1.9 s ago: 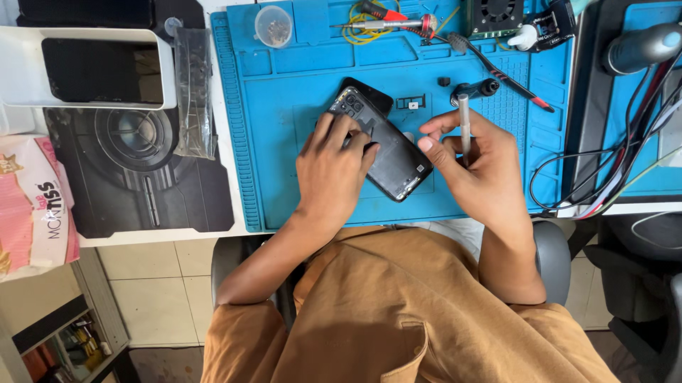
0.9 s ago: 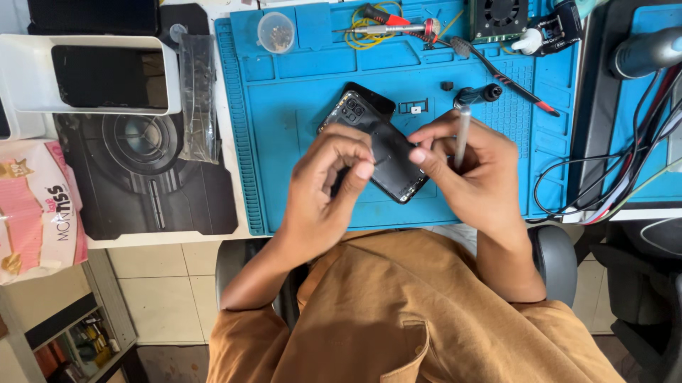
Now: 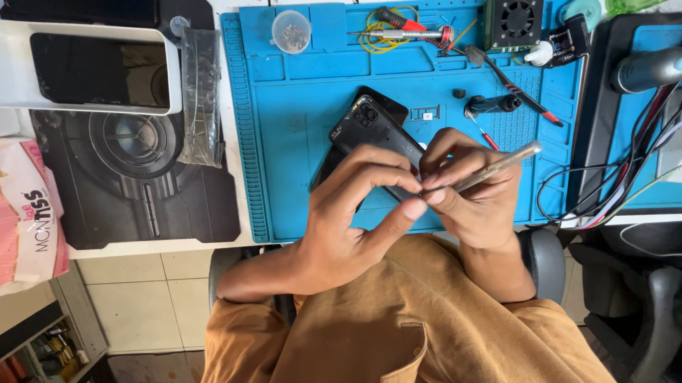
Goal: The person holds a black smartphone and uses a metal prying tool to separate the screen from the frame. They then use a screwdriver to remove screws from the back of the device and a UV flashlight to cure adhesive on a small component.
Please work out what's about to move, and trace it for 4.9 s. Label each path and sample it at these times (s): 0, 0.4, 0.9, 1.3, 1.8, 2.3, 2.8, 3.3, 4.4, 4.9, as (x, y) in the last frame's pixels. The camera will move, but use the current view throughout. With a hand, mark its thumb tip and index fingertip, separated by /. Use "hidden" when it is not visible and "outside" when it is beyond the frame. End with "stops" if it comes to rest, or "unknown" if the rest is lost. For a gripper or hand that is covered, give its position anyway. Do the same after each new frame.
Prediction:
silver craft knife: (485, 172) (482, 177) (530, 227) (482, 219) (467, 227) (473, 215) (543, 198) (632, 176) (595, 177) (635, 140)
small red-handled screwdriver: (485, 135) (485, 135) (485, 135) (485, 135) (485, 135) (485, 135) (485, 135) (485, 135) (545, 156) (572, 106)
tiny black phone component: (421, 191) (427, 191) (409, 193) (393, 179) (392, 183) (393, 183) (402, 184) (412, 185) (384, 146) (391, 144)
left hand: (421, 205)/(409, 185) (417, 199)/(405, 186) (402, 201)/(389, 199) (396, 189)/(387, 189) (395, 193)/(388, 197) (396, 192)/(390, 194) (407, 200)/(388, 194) (411, 192)/(389, 192) (377, 159)/(334, 152) (382, 155)/(345, 145)
right hand: (425, 197)/(432, 185) (424, 202)/(426, 191) (605, 251)/(504, 207) (442, 209)/(466, 210) (431, 217)/(450, 215) (445, 215)/(464, 208) (538, 194)/(540, 183) (659, 181)/(630, 150) (550, 173)/(556, 170) (585, 99)/(593, 100)

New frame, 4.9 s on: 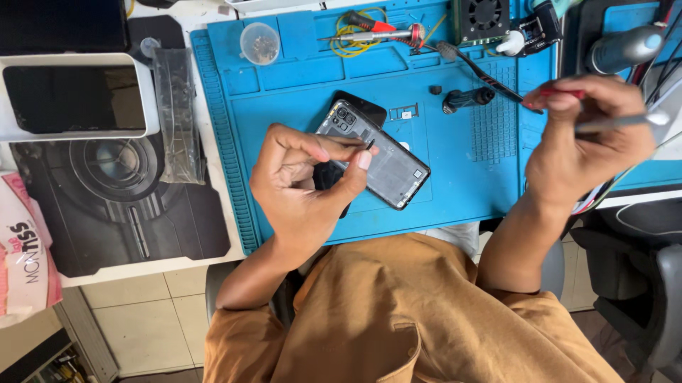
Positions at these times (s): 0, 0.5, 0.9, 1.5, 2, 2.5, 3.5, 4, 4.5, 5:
silver craft knife: (613, 123) (580, 116) (585, 117) (560, 176) (506, 234) (500, 246) (491, 262) stops
small red-handled screwdriver: (546, 95) (540, 92) (541, 90) (446, 169) (423, 190) (421, 189) (415, 195) stops
tiny black phone component: (370, 146) (372, 143) (375, 143) (386, 179) (380, 187) (379, 179) stops
left hand: (362, 157)/(324, 151) (365, 155)/(328, 145) (368, 155)/(330, 142) (378, 187)/(340, 177) (374, 199)/(329, 187) (372, 190)/(330, 177) (375, 192)/(330, 176) stops
right hand: (560, 87)/(569, 86) (550, 71)/(551, 84) (554, 77)/(558, 87) (488, 162)/(487, 159) (458, 185)/(475, 184) (453, 187)/(470, 186) (453, 188)/(468, 191) (457, 182)/(468, 193) stops

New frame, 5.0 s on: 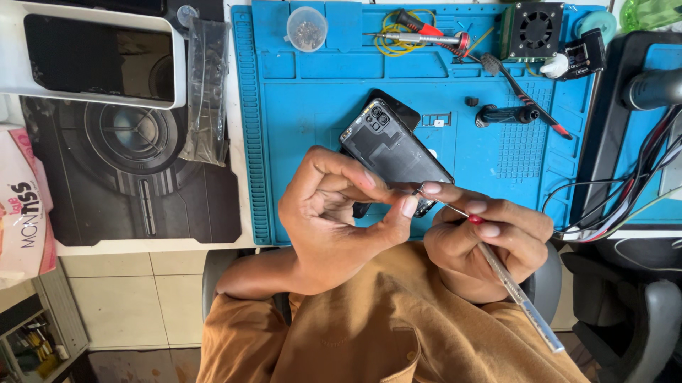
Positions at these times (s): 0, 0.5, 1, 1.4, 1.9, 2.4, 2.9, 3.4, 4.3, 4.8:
silver craft knife: (511, 286) (514, 286) (513, 288) (516, 288) (517, 286) (574, 251) (540, 211) (527, 208) stops
small red-handled screwdriver: (466, 214) (467, 214) (468, 214) (470, 215) (471, 213) (524, 196) (475, 157) (465, 155) (478, 152) (476, 153)
tiny black phone component: (416, 191) (417, 191) (417, 192) (418, 192) (419, 191) (429, 197) (432, 202) (436, 202) (444, 196) (441, 196)
left hand: (410, 204)/(367, 178) (412, 204)/(368, 181) (410, 204)/(369, 181) (411, 205)/(370, 182) (410, 204)/(370, 181) (412, 209)/(376, 187) (412, 210)/(382, 197) (407, 203)/(387, 187) (414, 203)/(418, 192) (419, 199)/(412, 186)
right hand: (488, 201)/(496, 215) (488, 203)/(498, 215) (489, 204)/(500, 216) (488, 209)/(500, 217) (488, 210)/(502, 215) (544, 199)/(548, 195) (456, 209)/(496, 173) (435, 210)/(481, 168) (440, 200)/(491, 162) (435, 201)/(490, 164)

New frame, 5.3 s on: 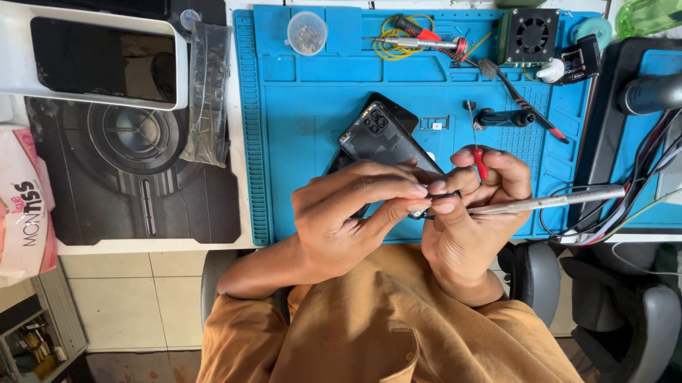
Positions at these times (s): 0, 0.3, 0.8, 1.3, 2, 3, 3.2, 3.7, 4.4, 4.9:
silver craft knife: (531, 204) (531, 205) (534, 200) (546, 208) (518, 158) (494, 146) stops
small red-handled screwdriver: (477, 151) (478, 149) (475, 142) (482, 149) (498, 161) (489, 149) (489, 149) (489, 149) (489, 149) hidden
silver UV flashlight: (652, 95) (652, 95) (652, 95) (652, 95) (652, 95) (668, 101) (629, 198) (546, 191) (547, 193) (536, 185)
tiny black phone component: (441, 196) (443, 195) (442, 194) (435, 193) (441, 192) (472, 184) (499, 177) (526, 166) (523, 169) (518, 167)
left hand: (424, 197)/(413, 183) (425, 198)/(415, 183) (423, 202)/(421, 189) (420, 201)/(417, 188) (430, 198)/(428, 196) (463, 198)/(459, 197) (492, 190)/(483, 186) (522, 178)/(506, 169) (518, 186)/(503, 176) (514, 179)/(498, 174)
right hand: (438, 199)/(489, 162) (439, 199)/(490, 162) (439, 194)/(485, 155) (481, 185)/(497, 157) (502, 174)/(519, 158) (647, 127)/outside (631, 237)/outside (572, 219)/(627, 207) (574, 218)/(630, 204) (570, 209)/(616, 184)

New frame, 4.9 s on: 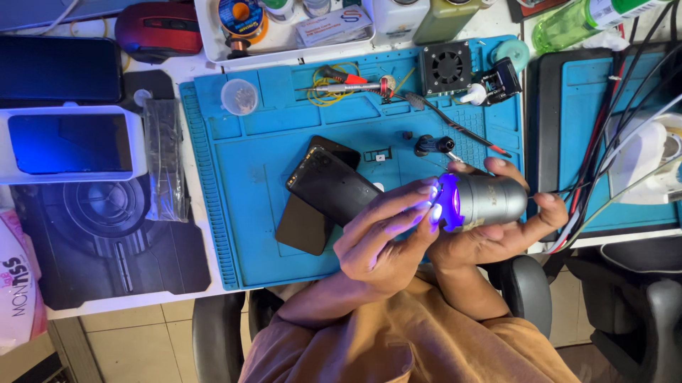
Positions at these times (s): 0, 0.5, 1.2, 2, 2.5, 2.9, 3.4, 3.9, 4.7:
right hand: (495, 226)/(541, 193) (493, 223)/(540, 190) (483, 227)/(529, 192) (481, 226)/(519, 192) stops

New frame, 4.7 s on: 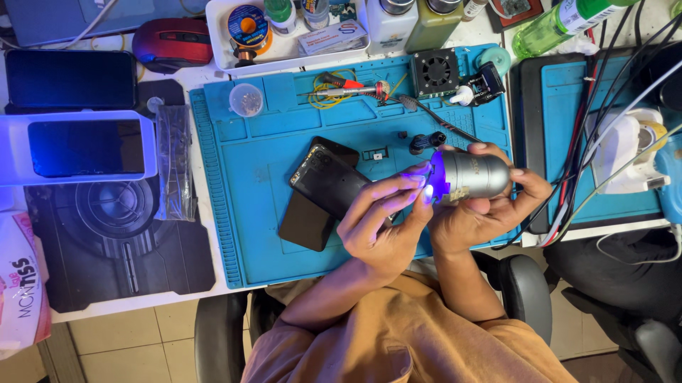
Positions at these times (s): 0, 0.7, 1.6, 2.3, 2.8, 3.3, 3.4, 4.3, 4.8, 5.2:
silver craft knife: (455, 161) (455, 161) (455, 161) (455, 161) (497, 157) (520, 200) (490, 209) (439, 234) (442, 227) (441, 227)
silver UV flashlight: (469, 176) (468, 179) (570, 107) (556, 100) stops
tiny black phone component: (426, 179) (426, 180) (415, 172) (376, 195) (371, 204) (375, 223) (374, 222) (361, 218) stops
left hand: (426, 190)/(414, 191) (426, 190)/(413, 191) (407, 185)/(406, 185) (368, 199)/(379, 188) (366, 221)/(370, 209) (365, 238)/(373, 226) (365, 237)/(372, 225) (354, 235)/(355, 219) (357, 236)/(356, 221) (359, 235)/(356, 217)
right hand: (477, 209)/(511, 176) (476, 213)/(513, 177) (560, 110)/(613, 83) (534, 138)/(568, 120) (506, 178)/(515, 170) (467, 227)/(491, 209) (444, 228)/(471, 213) (389, 236)/(425, 226) (394, 233)/(425, 219) (394, 232)/(423, 219)

